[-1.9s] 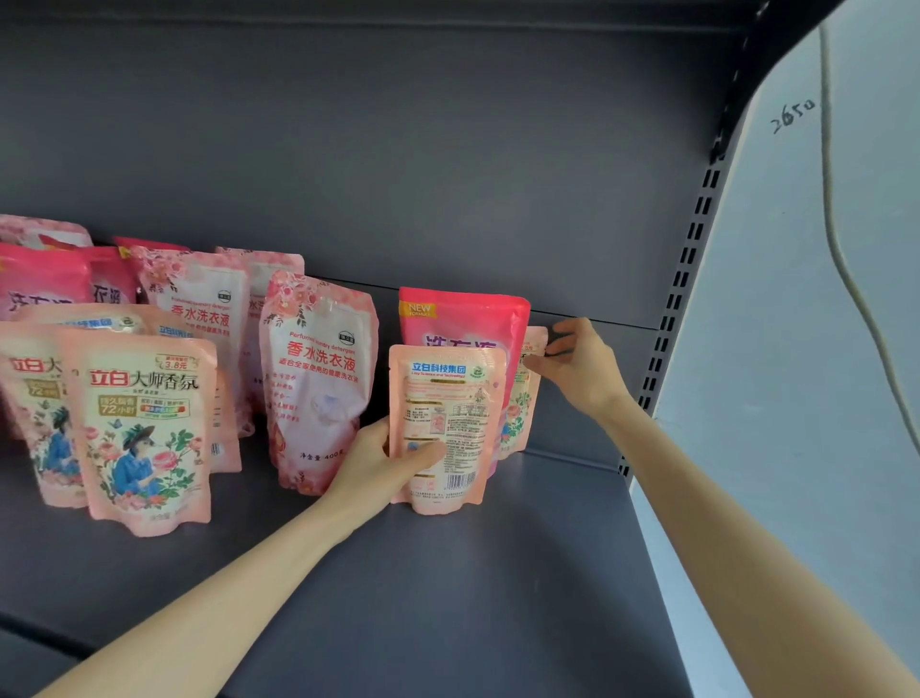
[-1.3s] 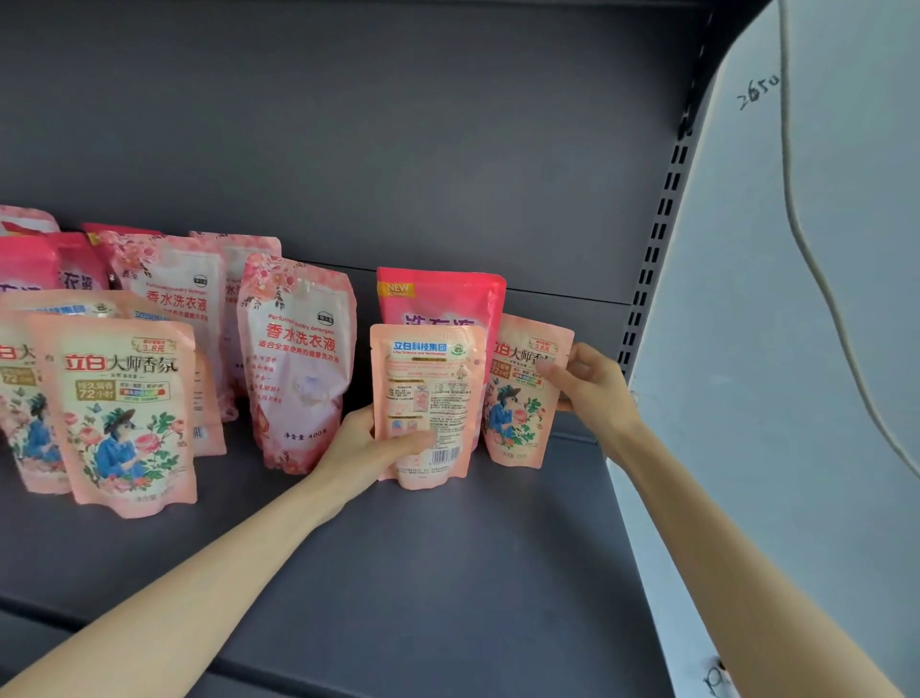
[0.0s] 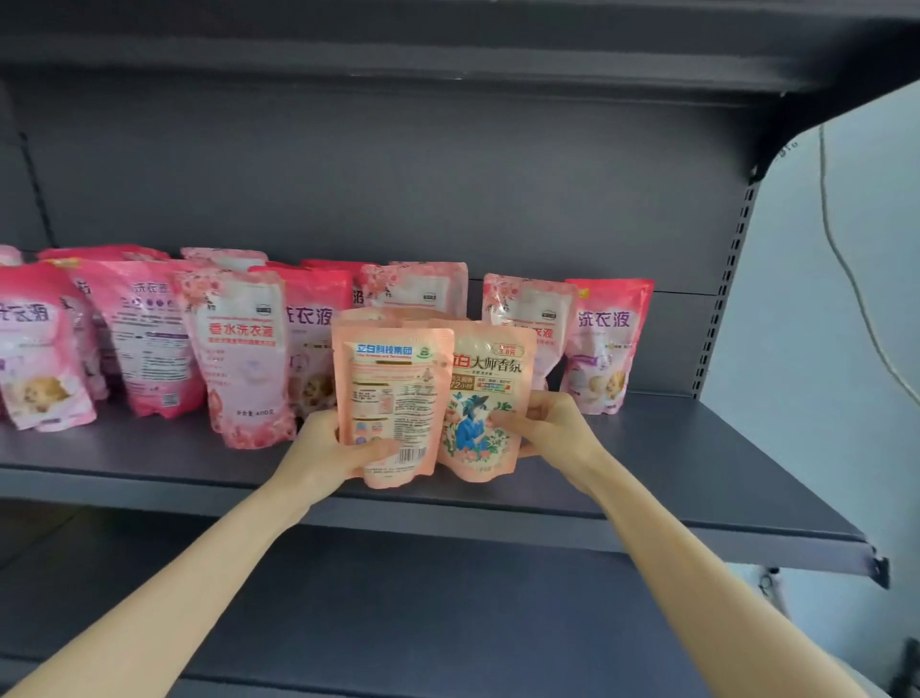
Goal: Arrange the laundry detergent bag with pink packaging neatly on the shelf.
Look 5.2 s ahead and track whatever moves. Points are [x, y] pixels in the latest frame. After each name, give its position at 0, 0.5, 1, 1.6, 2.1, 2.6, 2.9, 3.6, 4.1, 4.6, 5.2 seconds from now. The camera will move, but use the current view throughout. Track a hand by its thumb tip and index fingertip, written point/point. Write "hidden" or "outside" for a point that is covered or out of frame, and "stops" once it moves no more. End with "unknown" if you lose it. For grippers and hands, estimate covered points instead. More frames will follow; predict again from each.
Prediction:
peach detergent pouch with printed text label: [392, 403] [332, 397] [332, 392] [340, 388] stops
peach detergent pouch with floral lady picture: [484, 400] [428, 396] [426, 399] [418, 405] stops
bright pink laundry detergent bag: [604, 345] [604, 345] [604, 345] [604, 345] [604, 345] [604, 345] [600, 344] [655, 341] stops
left hand: [399, 446]/[398, 409] [343, 438]/[347, 401] [333, 442]/[331, 403] [337, 458]/[316, 453] [556, 391]/[547, 366] [626, 369]/[594, 348] [622, 370]/[562, 349] [661, 369]/[625, 349] [658, 374]/[638, 352] [662, 370]/[631, 347] [628, 339]/[621, 346]
right hand: [494, 416]/[487, 401] [421, 432]/[429, 409] [418, 444]/[443, 412] [468, 455]/[481, 429] [623, 384]/[625, 357] [662, 340]/[664, 318] [628, 328]/[640, 309] [674, 323]/[671, 318] [681, 330]/[678, 318] stops

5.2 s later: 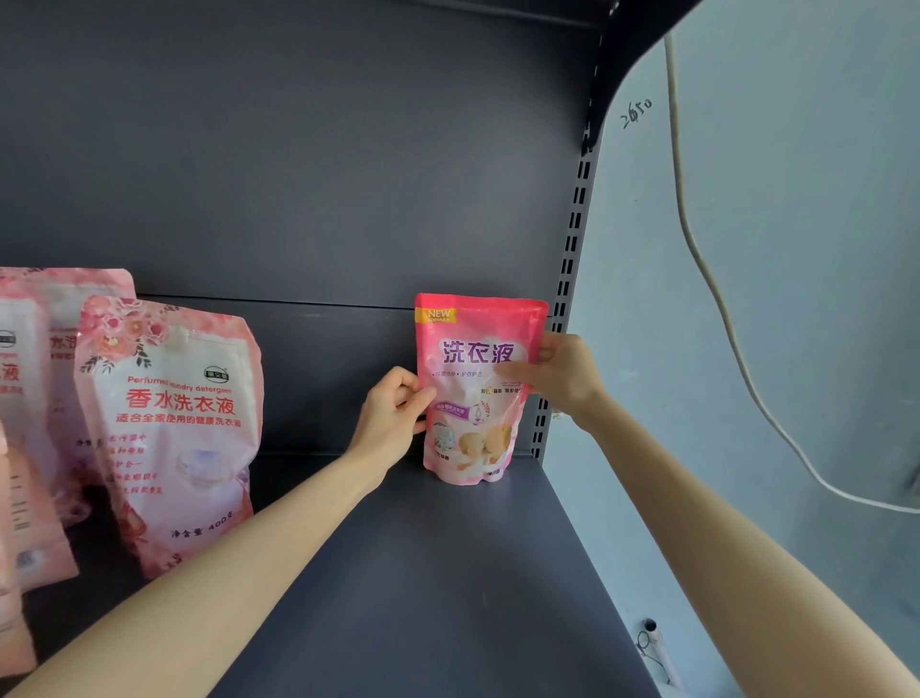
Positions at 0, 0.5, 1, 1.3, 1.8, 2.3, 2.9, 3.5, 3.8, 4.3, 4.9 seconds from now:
left hand: [430, 388]/[423, 397] [430, 384]/[419, 395] [431, 391]/[424, 389] [436, 400]/[422, 387] [418, 369]/[419, 328] unknown
right hand: [500, 369]/[503, 351] [503, 365]/[511, 353] [499, 363]/[511, 356] [513, 375]/[525, 365] [529, 371]/[528, 327] outside/[49, 271] unknown

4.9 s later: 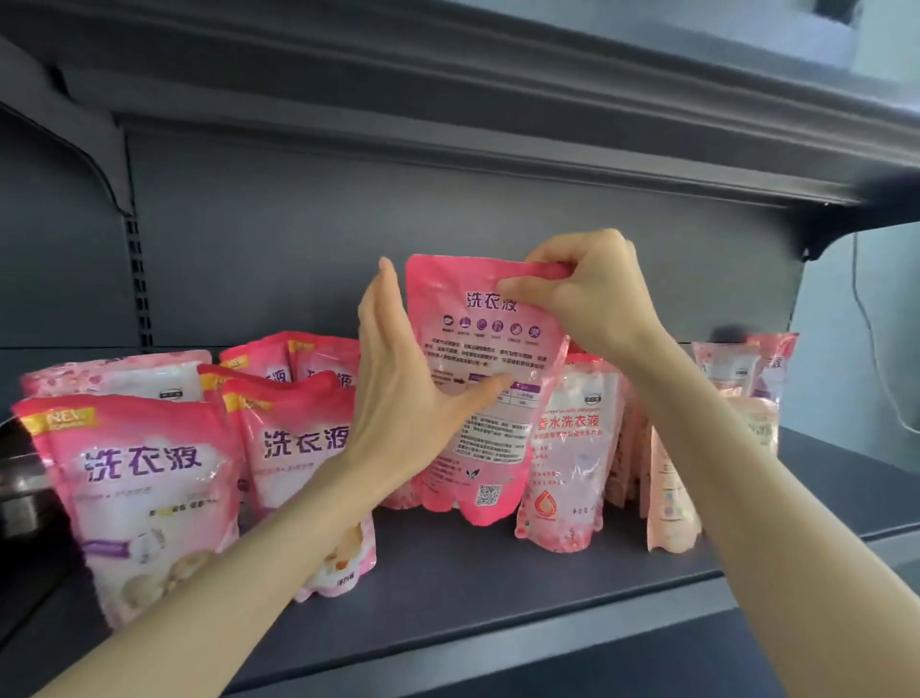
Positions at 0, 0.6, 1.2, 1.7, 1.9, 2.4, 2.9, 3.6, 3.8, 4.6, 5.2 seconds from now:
bright pink laundry detergent bag: [482, 386] [893, 523] outside outside outside [861, 406] [794, 391] [799, 391] [799, 391] [795, 373] [795, 373]
left hand: [520, 377]/[390, 260] outside/[876, 447] outside outside outside [865, 432]/[834, 412] [812, 422]/[774, 396] [814, 424]/[782, 398] [814, 424]/[780, 396] [829, 410]/[800, 397] outside
right hand: [497, 281]/[513, 285] outside/[864, 376] outside outside outside [877, 398]/[872, 376] [802, 395]/[788, 373] [806, 396]/[790, 373] [805, 397]/[790, 375] [852, 391]/[837, 375] outside

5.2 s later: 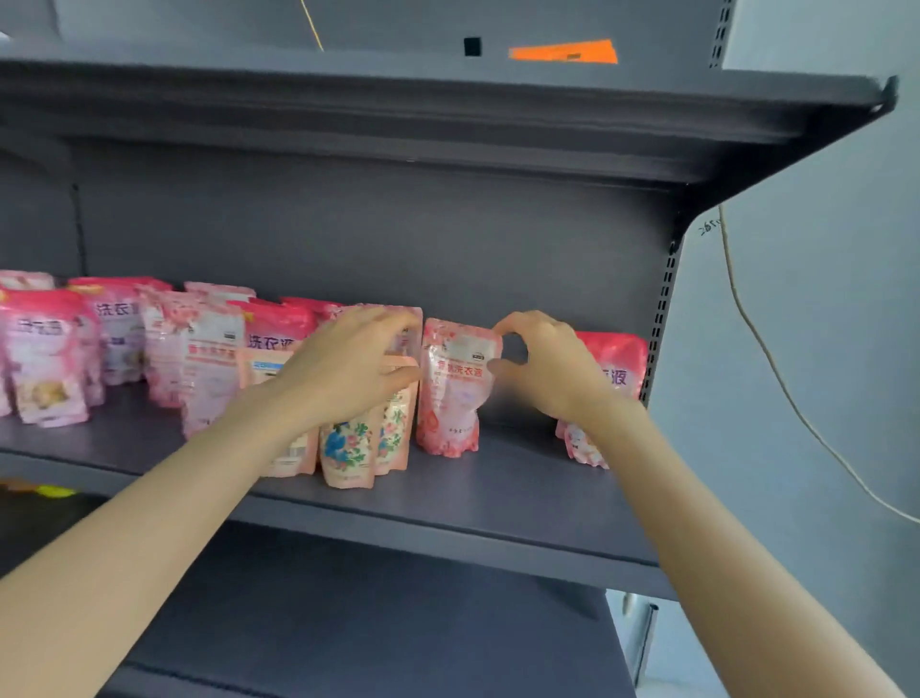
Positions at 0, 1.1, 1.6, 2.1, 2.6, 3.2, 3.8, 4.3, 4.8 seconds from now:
bright pink laundry detergent bag: [47, 357] [47, 357] [42, 355] [45, 352] [37, 355] [238, 470] [541, 435] [597, 419] [598, 414]
left hand: [423, 360]/[425, 309] outside [1, 305]/[9, 271] [5, 288]/[9, 274] outside [204, 382]/[204, 386] [525, 382]/[532, 381] [592, 383]/[595, 377] [588, 401]/[587, 382]
right hand: [491, 357]/[493, 330] [38, 338]/[58, 318] [30, 327]/[48, 320] [27, 326]/[33, 326] [7, 323]/[10, 320] [185, 495]/[223, 461] [533, 452]/[543, 426] [602, 433]/[608, 412] [597, 446]/[604, 409]

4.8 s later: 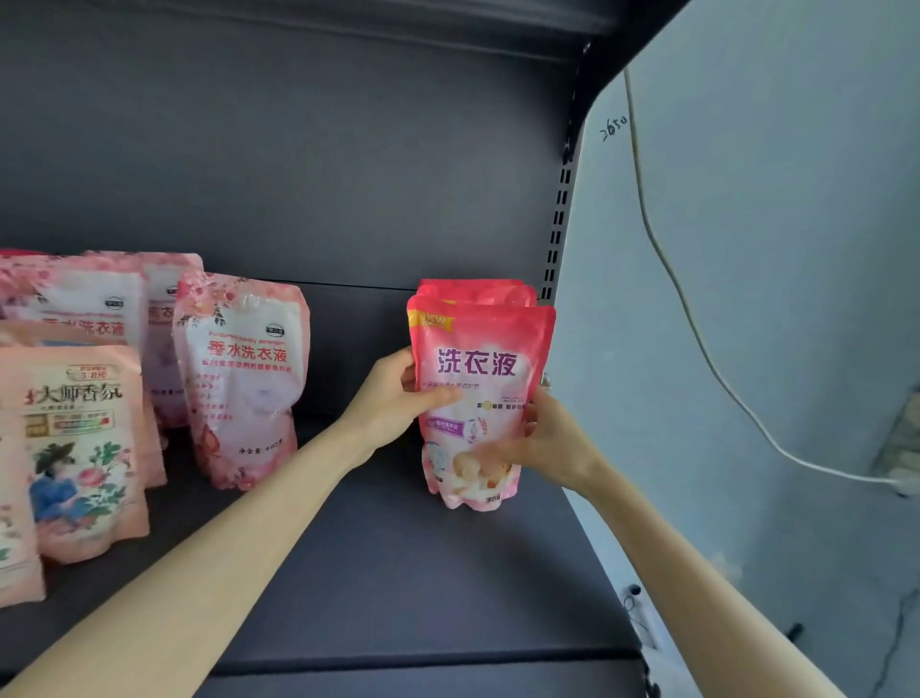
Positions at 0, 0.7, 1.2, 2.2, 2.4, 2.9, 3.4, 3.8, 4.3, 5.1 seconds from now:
left hand: [460, 389]/[457, 360] [458, 407]/[458, 364] [465, 418]/[461, 377] [384, 424]/[379, 389] [179, 418]/[208, 362] unknown
right hand: [474, 455]/[485, 395] [469, 463]/[482, 396] [468, 464]/[483, 403] [484, 448]/[498, 398] [333, 421]/[363, 364] outside outside outside outside outside

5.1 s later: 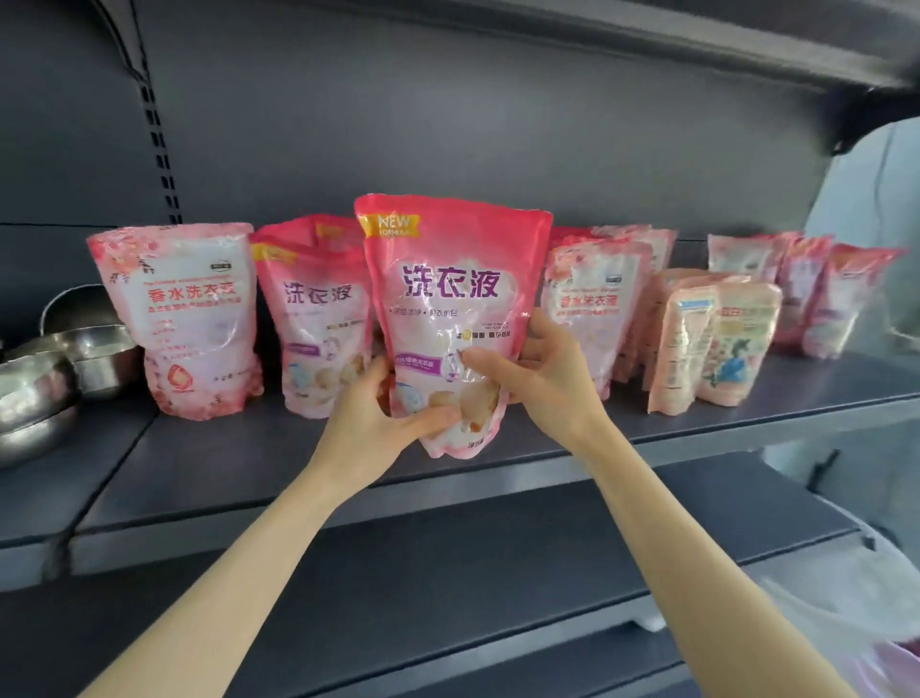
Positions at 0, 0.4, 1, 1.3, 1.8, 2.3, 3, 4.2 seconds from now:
bright pink laundry detergent bag: [453, 324] [831, 378] outside outside [919, 314] [919, 315] outside outside
left hand: [459, 414]/[436, 358] [810, 470]/[777, 407] outside/[909, 346] outside/[904, 331] outside/[870, 328] [899, 362]/[880, 332] [907, 361]/[868, 342] [904, 319]/[875, 284]
right hand: [469, 357]/[482, 320] [858, 410]/[863, 370] outside outside [917, 326]/[911, 307] [908, 325]/[892, 312] [914, 333]/[904, 323] [912, 323]/[884, 295]

